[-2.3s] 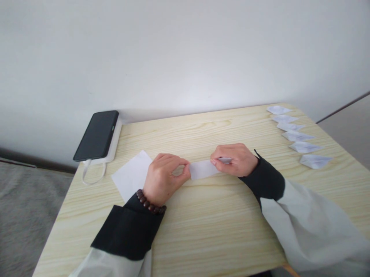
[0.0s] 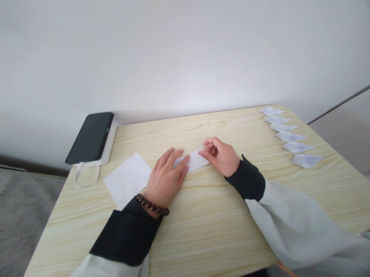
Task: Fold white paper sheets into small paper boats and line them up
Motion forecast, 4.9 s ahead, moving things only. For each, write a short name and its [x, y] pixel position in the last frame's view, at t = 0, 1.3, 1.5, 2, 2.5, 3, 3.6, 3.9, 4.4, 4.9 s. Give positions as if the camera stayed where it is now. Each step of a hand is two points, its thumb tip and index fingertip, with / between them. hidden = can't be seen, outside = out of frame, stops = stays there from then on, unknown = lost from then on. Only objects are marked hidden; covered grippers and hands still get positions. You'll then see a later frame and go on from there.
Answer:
folded white paper: [194, 160] [191, 163] [190, 163] [191, 162] [192, 162] [192, 161] [191, 174] [190, 177] [191, 177] [202, 179]
left hand: [187, 167]/[190, 159] [176, 168]/[190, 157] [176, 168]/[190, 156] [190, 165]/[190, 158] [191, 162]/[192, 155] [189, 162]/[188, 151] [194, 161]/[195, 163] [194, 164]/[193, 169] [193, 164]/[192, 171] [189, 168]/[193, 174]
right hand: [200, 152]/[203, 147] [204, 161]/[192, 162] [204, 162]/[192, 162] [207, 162]/[201, 165] [203, 159]/[193, 157] [210, 160]/[205, 163] [197, 162]/[196, 165] [202, 167]/[203, 170] [199, 168]/[201, 171] [206, 166]/[211, 173]

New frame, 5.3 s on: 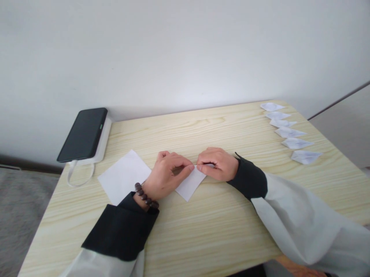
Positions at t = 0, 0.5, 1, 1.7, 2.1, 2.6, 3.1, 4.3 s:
folded white paper: [191, 181] [187, 179] [191, 180] [196, 170] [192, 154] [191, 146] [191, 147] [191, 153]
left hand: [193, 167]/[193, 172] [188, 165]/[188, 173] [187, 164]/[189, 173] [186, 163]/[190, 161] [182, 160]/[185, 157] [186, 165]/[191, 156] [186, 168]/[194, 158] [196, 174]/[200, 160]
right hand: [198, 167]/[203, 173] [207, 165]/[209, 172] [204, 163]/[205, 169] [203, 157]/[200, 148] [199, 176]/[195, 161] [201, 155]/[198, 155] [202, 149]/[203, 149] [200, 150]/[203, 150]

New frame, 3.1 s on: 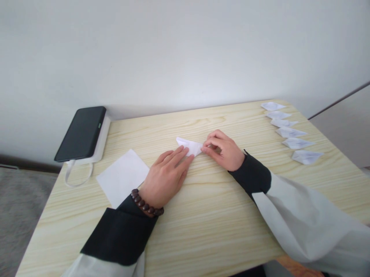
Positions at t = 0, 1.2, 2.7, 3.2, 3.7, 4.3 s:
left hand: [186, 168]/[194, 157] [196, 174]/[200, 160] [196, 174]/[199, 162] [196, 174]/[199, 162] [196, 174]/[199, 162] [195, 174]/[198, 164]
right hand: [202, 149]/[203, 149] [200, 150]/[203, 150] [200, 155]/[202, 146] [207, 147]/[203, 140] [206, 151]/[202, 141] [206, 148]/[203, 138]

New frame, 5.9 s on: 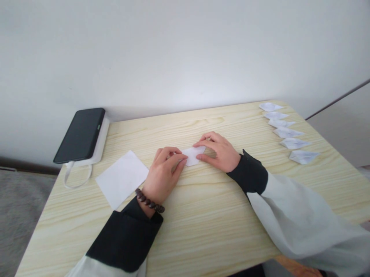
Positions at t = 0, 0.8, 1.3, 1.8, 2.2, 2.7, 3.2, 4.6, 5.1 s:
folded white paper: [192, 155] [190, 156] [192, 158] [192, 162] [191, 163] [191, 161] [188, 163] [189, 162] [192, 162]
left hand: [184, 160]/[187, 158] [184, 161]/[183, 149] [184, 161]/[185, 151] [183, 159]/[186, 156] [183, 162]/[187, 160] [176, 170]/[184, 162] [176, 169]/[185, 160] [183, 160]/[183, 158] [190, 163]/[188, 157]
right hand: [197, 157]/[194, 147] [196, 158]/[193, 149] [198, 154]/[194, 149] [197, 155]/[192, 154] [199, 157]/[192, 159] [206, 158]/[199, 157] [199, 162]/[190, 158] [198, 160]/[193, 153] [199, 159]/[198, 158]

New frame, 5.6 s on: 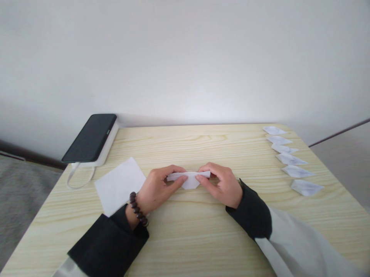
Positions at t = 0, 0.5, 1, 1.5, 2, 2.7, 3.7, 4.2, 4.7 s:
folded white paper: [190, 178] [191, 182] [192, 182] [195, 183] [197, 182] [193, 184] [190, 188] [190, 187] [194, 187]
left hand: [187, 177]/[186, 176] [187, 179]/[188, 178] [188, 180]/[187, 181] [184, 181]/[185, 184] [181, 180]/[186, 186] [179, 185]/[184, 188] [185, 183]/[186, 187] [185, 183]/[185, 187] [181, 186]/[185, 188]
right hand: [199, 177]/[198, 177] [198, 180]/[199, 181] [197, 181]/[198, 182] [202, 180]/[204, 184] [204, 179]/[208, 182] [205, 179]/[201, 182] [203, 182]/[195, 182] [208, 186]/[194, 178] [205, 182]/[202, 183]

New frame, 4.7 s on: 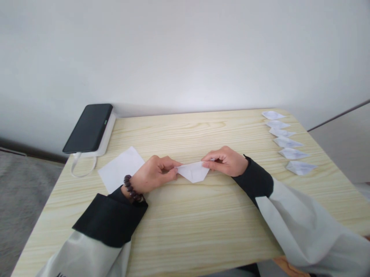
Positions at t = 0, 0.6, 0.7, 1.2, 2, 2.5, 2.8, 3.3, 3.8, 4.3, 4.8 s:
folded white paper: [193, 171] [192, 165] [192, 159] [190, 156] [189, 153] [188, 154] [188, 153] [187, 154] [187, 154] [188, 154] [189, 152]
left hand: [180, 171]/[184, 173] [183, 164]/[185, 164] [182, 161]/[184, 160] [178, 163]/[186, 162] [175, 161]/[184, 159] [180, 161]/[183, 158] [180, 158]/[183, 154] [179, 156]/[178, 154] [178, 156]/[176, 153] [177, 156]/[176, 150] [179, 157]/[185, 156]
right hand: [203, 166]/[200, 168] [200, 162]/[201, 163] [204, 158]/[201, 159] [201, 162]/[197, 162] [200, 158]/[196, 158] [200, 156]/[196, 156] [198, 154]/[194, 150] [199, 153]/[194, 152] [200, 153]/[191, 150] [211, 154]/[197, 159] [202, 159]/[197, 156]

